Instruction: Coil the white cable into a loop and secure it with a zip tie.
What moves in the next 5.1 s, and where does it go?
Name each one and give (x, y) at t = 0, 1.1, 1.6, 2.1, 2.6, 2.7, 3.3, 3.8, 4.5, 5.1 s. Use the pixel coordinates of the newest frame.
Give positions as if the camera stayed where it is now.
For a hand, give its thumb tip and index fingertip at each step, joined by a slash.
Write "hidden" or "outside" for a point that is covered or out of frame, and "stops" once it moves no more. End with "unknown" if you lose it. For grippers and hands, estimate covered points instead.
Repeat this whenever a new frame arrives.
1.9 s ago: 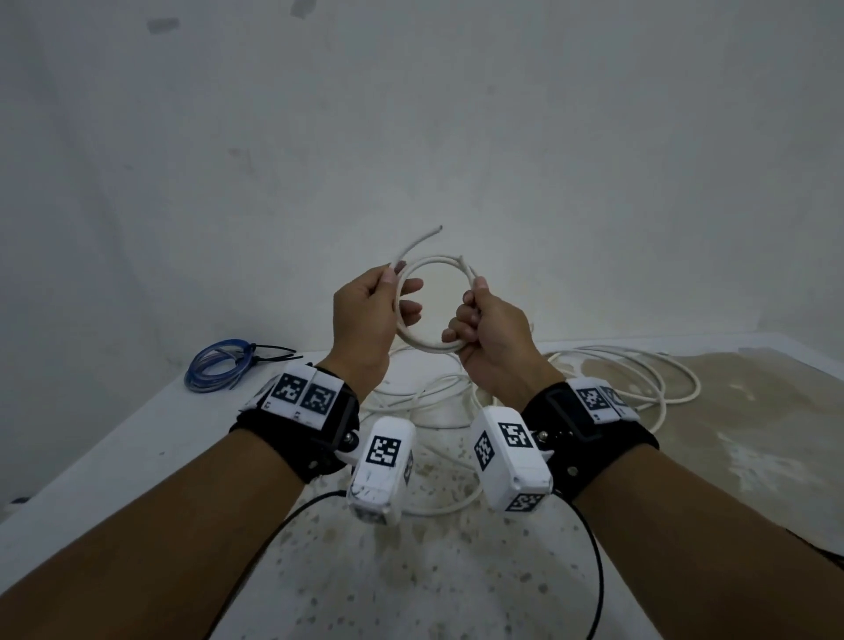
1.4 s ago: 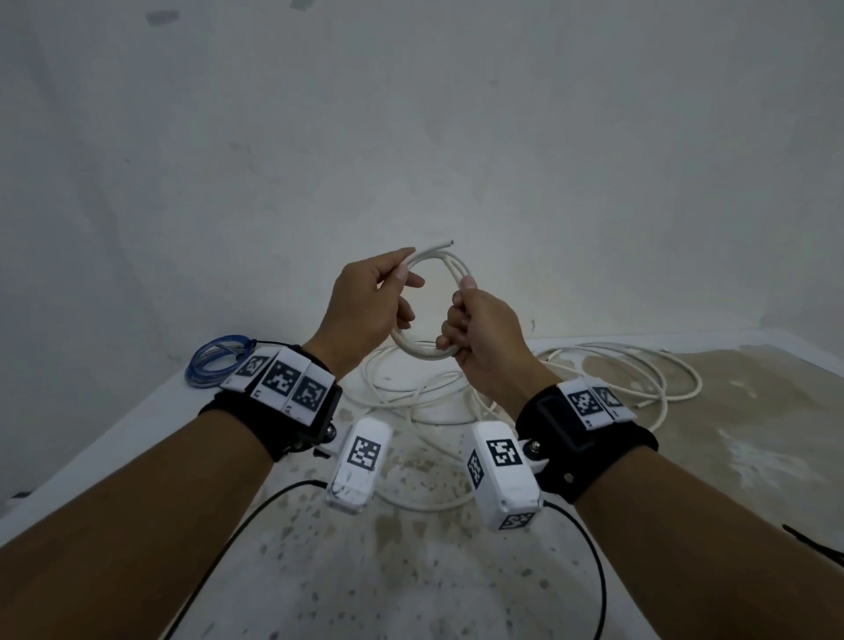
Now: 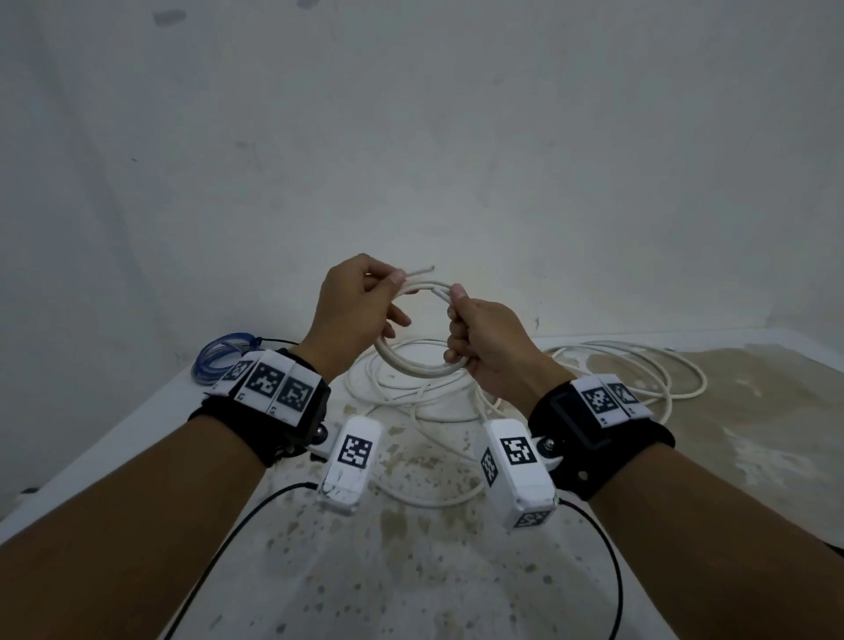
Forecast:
short white cable: (421, 327) (420, 342) (409, 352) (415, 360) (418, 342) (418, 344) (432, 362) (443, 368) (437, 375) (498, 388)
left hand: (399, 271)/(397, 280) (412, 283)/(422, 293) (419, 299)/(420, 314) (434, 311)/(445, 311) (418, 280)/(426, 283) (418, 281)/(426, 283) (444, 303)/(444, 316) (441, 308)/(447, 321) (450, 319)/(456, 320) (511, 329)/(509, 338)
right hand: (453, 287)/(449, 315) (450, 307)/(445, 338) (441, 307)/(434, 340) (448, 306)/(436, 341) (462, 308)/(434, 322) (462, 311)/(436, 322) (466, 305)/(450, 338) (463, 314)/(465, 340) (459, 322)/(457, 345) (520, 332)/(515, 359)

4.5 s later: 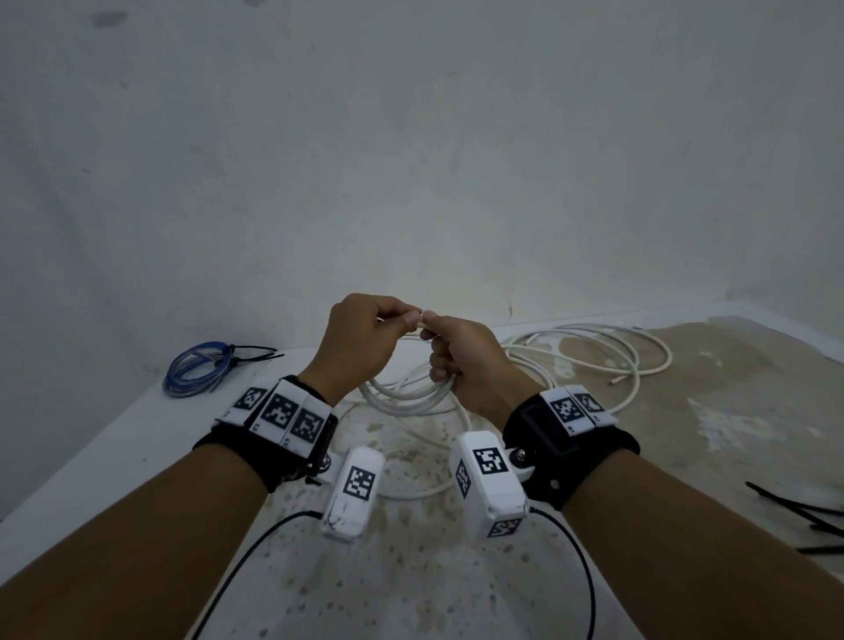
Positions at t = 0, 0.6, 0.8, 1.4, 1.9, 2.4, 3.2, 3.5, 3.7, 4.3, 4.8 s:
short white cable: (407, 368) (468, 377) (495, 375) (584, 406) (599, 426) (583, 419) (409, 414) (411, 404) (427, 398) (409, 382) (413, 389)
black zip tie: hidden hidden hidden hidden outside (785, 404) (416, 347) (414, 350) (426, 347) (418, 329) (406, 338)
left hand: (416, 312)/(423, 312) (476, 317)/(475, 326) (502, 318)/(503, 327) (598, 340)/(597, 353) (615, 359)/(614, 373) (601, 352)/(597, 366) (406, 360)/(405, 371) (409, 356)/(408, 364) (423, 350)/(425, 346) (401, 336)/(407, 341) (404, 346)/(410, 353)
right hand: (426, 315)/(424, 337) (485, 320)/(482, 346) (522, 310)/(506, 348) (811, 434)/(842, 447) outside (841, 349)/outside (411, 361)/(416, 358) (419, 360)/(417, 357) (430, 352)/(433, 349) (404, 331)/(406, 334) (409, 337)/(421, 351)

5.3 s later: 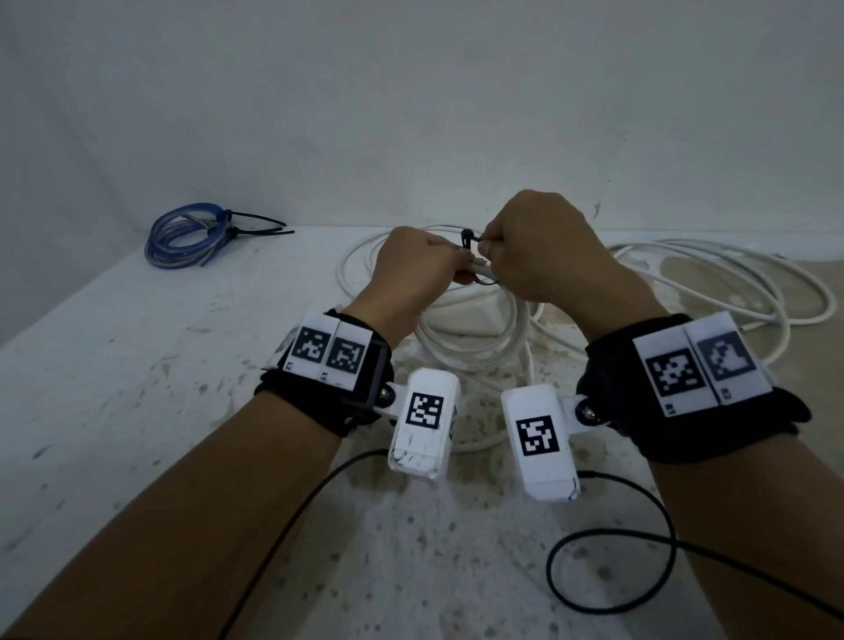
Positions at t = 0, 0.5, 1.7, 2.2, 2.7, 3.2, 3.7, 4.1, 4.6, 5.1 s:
short white cable: (471, 314) (470, 323) (494, 330) (511, 329) (513, 326) (513, 313) (503, 318) (503, 309) (491, 314) (482, 311)
black zip tie: (470, 240) (474, 245) (525, 252) (541, 247) (531, 226) (533, 213) (528, 207) (528, 205) (525, 214) (517, 203)
left hand: (468, 252)/(473, 263) (474, 258)/(484, 268) (516, 256)/(527, 274) (529, 246)/(538, 267) (513, 244)/(528, 263) (509, 235)/(523, 237) (508, 229)/(516, 248) (510, 229)/(507, 238) (520, 234)/(502, 242) (503, 231)/(499, 238)
right hand: (483, 238)/(493, 243) (474, 227)/(481, 205) (514, 216)/(510, 222) (541, 214)/(539, 225) (522, 206)/(532, 234) (530, 192)/(531, 219) (525, 192)/(534, 208) (515, 205)/(516, 215) (515, 239)/(514, 239) (501, 217)/(508, 233)

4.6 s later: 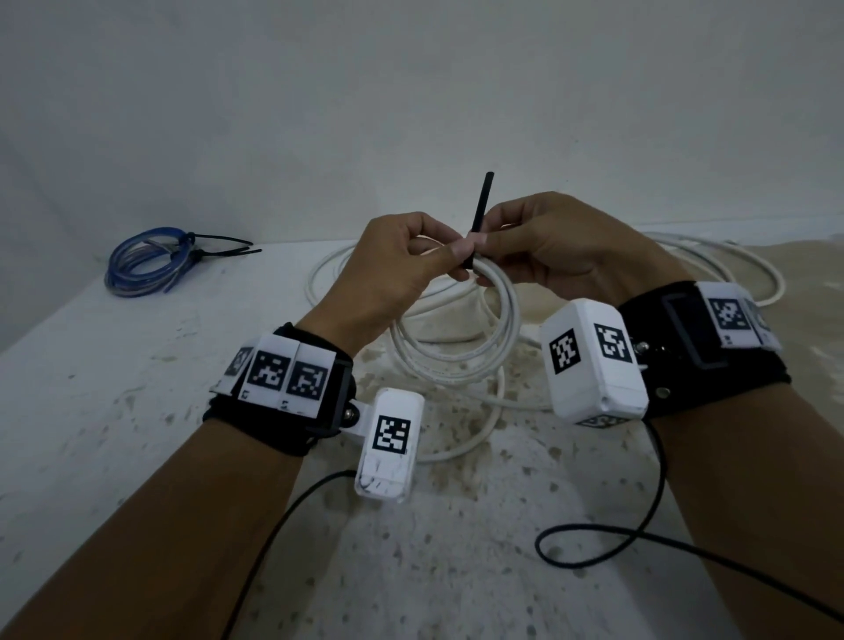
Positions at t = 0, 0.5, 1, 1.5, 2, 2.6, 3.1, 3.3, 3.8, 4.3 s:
short white cable: (455, 321) (447, 318) (443, 324) (447, 326) (444, 329) (444, 337) (442, 333) (440, 311) (394, 248) (259, 266)
black zip tie: (479, 220) (471, 210) (466, 219) (464, 216) (464, 222) (465, 234) (463, 233) (457, 213) (445, 191) (299, 208)
left hand: (475, 241)/(460, 249) (459, 239)/(458, 245) (455, 242)/(460, 261) (459, 245)/(461, 264) (459, 250)/(464, 278) (465, 265)/(468, 294) (458, 261)/(460, 289) (460, 235)/(458, 238) (321, 191)/(373, 208) (192, 208)/(216, 238)
right hand: (470, 246)/(472, 246) (458, 224)/(465, 240) (457, 232)/(464, 248) (456, 235)/(462, 249) (457, 233)/(460, 250) (459, 248)/(464, 262) (455, 248)/(454, 263) (455, 218)/(449, 238) (458, 181)/(443, 196) (295, 227)/(279, 243)

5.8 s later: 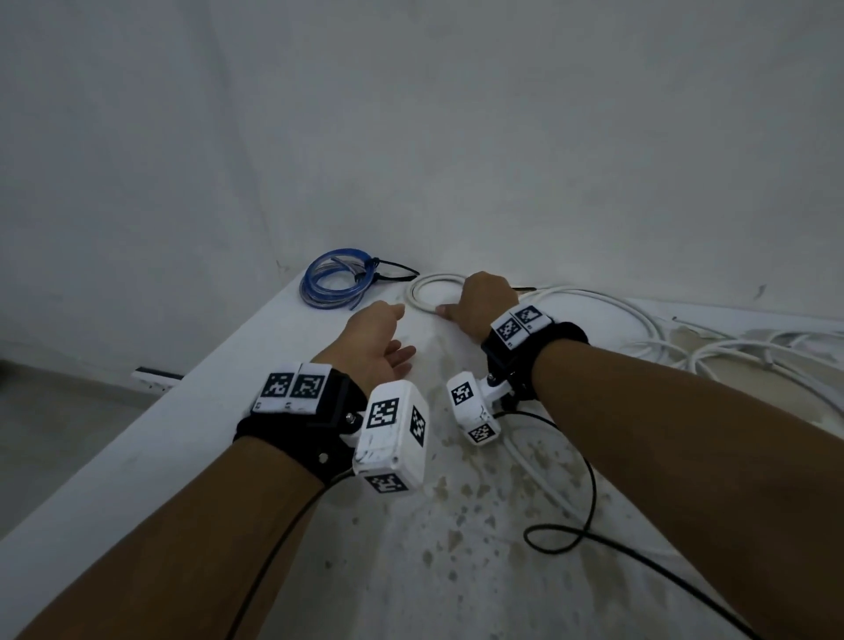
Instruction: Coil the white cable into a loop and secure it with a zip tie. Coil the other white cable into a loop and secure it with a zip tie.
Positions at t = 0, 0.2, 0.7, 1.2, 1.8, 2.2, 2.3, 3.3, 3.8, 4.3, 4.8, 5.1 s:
short white cable: (439, 293) (444, 293) (464, 294) stops
long white cable: (600, 330) (600, 330) (600, 330) (667, 390) (650, 365) (684, 355) (680, 356) (616, 371) (626, 388) (690, 388) (624, 362) (629, 376)
black zip tie: (522, 289) (480, 289) (557, 304) stops
left hand: (405, 311)/(398, 320) (408, 309)/(398, 318) (599, 355)/(590, 362) (772, 544)/(742, 523) (691, 44)/(701, 114) outside outside (636, 80)/(621, 128) (609, 317)/(604, 331) outside/(837, 260) outside/(554, 95) (684, 178)/(616, 239)
right hand: (436, 304)/(470, 303) (454, 301)/(485, 289) (831, 393)/outside (841, 428)/outside outside outside outside/(809, 301) (828, 490)/outside outside outside outside outside

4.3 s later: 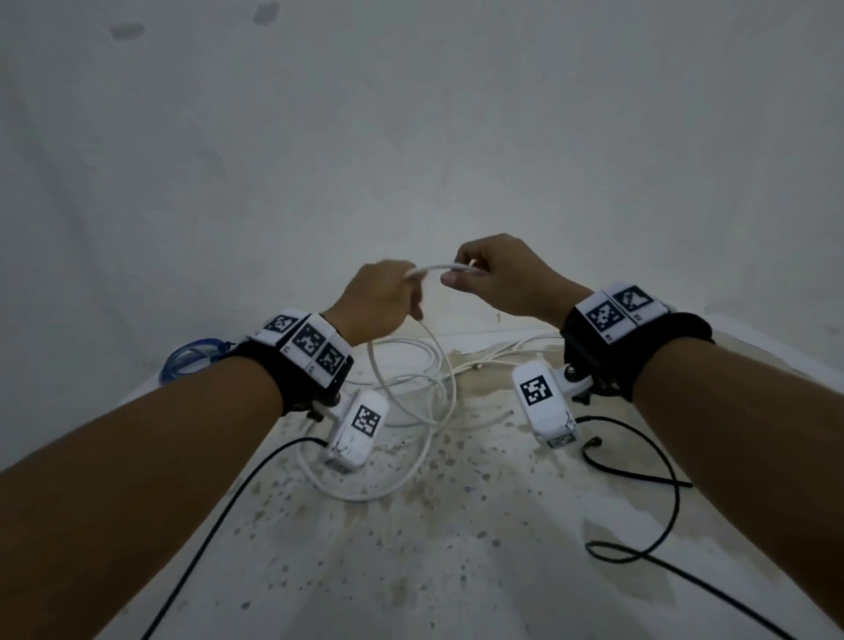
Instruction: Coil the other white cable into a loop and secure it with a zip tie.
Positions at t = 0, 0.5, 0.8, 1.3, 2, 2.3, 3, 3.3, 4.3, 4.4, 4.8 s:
long white cable: (406, 380) (377, 376) (382, 383) (389, 390) (429, 347) (419, 382) (388, 374) (395, 379) (403, 380) (406, 379) (397, 379)
left hand: (416, 277)/(421, 296) (274, 190)/(271, 234) (345, 267)/(329, 302) (335, 311)/(364, 295) (461, 347)/(449, 411) (382, 330)/(394, 323) (387, 273)/(395, 276) (383, 296)/(395, 304) (395, 289)/(400, 304) (395, 288)/(403, 298) (387, 287)/(393, 302)
right hand: (443, 275)/(462, 287) (580, 298)/(598, 348) (530, 297)/(528, 318) (506, 357)/(487, 352) (552, 273)/(532, 278) (496, 285)/(478, 287) (399, 267)/(387, 285) (422, 292)/(408, 303) (404, 293)/(399, 302) (415, 289)/(409, 296) (419, 288)/(419, 297)

